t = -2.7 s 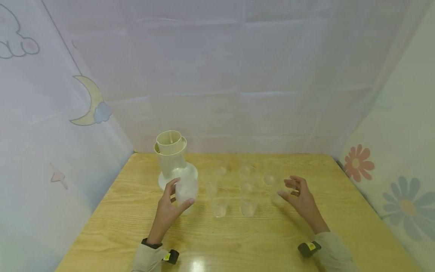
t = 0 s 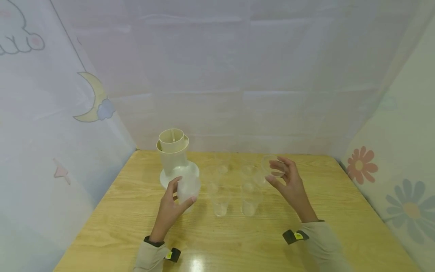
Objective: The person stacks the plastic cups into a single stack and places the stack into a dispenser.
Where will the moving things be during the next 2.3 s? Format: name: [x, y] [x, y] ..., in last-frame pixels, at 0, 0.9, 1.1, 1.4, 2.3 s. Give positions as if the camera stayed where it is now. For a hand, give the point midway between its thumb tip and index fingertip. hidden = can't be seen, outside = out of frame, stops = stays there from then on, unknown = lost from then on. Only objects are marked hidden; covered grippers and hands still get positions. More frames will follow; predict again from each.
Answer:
clear plastic cup: [268, 172] [258, 171] [256, 169] [252, 168] [235, 165]
right hand: [279, 168] [270, 166] [268, 165] [264, 163] [245, 162]

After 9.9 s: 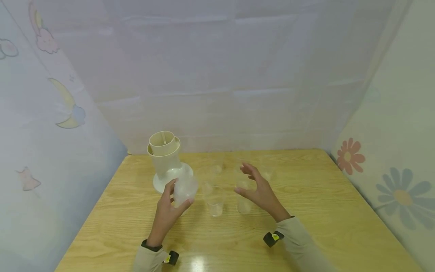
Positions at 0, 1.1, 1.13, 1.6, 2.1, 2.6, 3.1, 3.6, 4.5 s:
clear plastic cup: [245, 205] [245, 205] [245, 205] [245, 205] [245, 205] [246, 202] [247, 196] [247, 190] [242, 180]
right hand: [244, 177] [253, 188] [252, 188] [250, 192] [249, 195] [250, 192] [251, 189] [251, 185] [247, 176]

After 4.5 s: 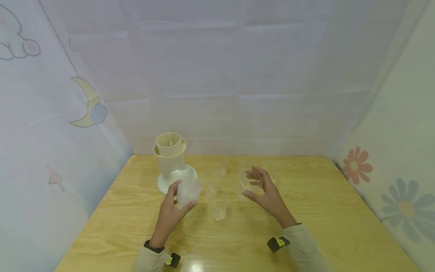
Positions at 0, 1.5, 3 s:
clear plastic cup: [248, 185] [224, 171] [204, 173]
right hand: [253, 181] [229, 168] [208, 170]

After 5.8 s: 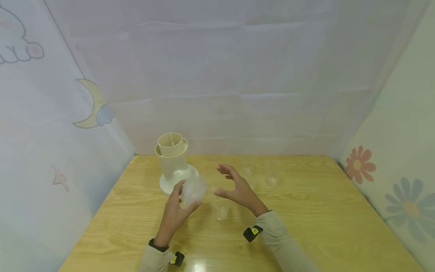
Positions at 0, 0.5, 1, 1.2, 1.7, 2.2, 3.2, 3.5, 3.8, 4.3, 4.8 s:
clear plastic cup: [221, 209] [221, 209] [221, 209] [221, 209] [221, 209] [221, 209] [223, 205] [225, 201] [227, 196] [227, 186] [222, 180]
right hand: [221, 179] [225, 180] [229, 184] [229, 185] [228, 192] [224, 196] [224, 196] [227, 191] [230, 186] [231, 181] [228, 175]

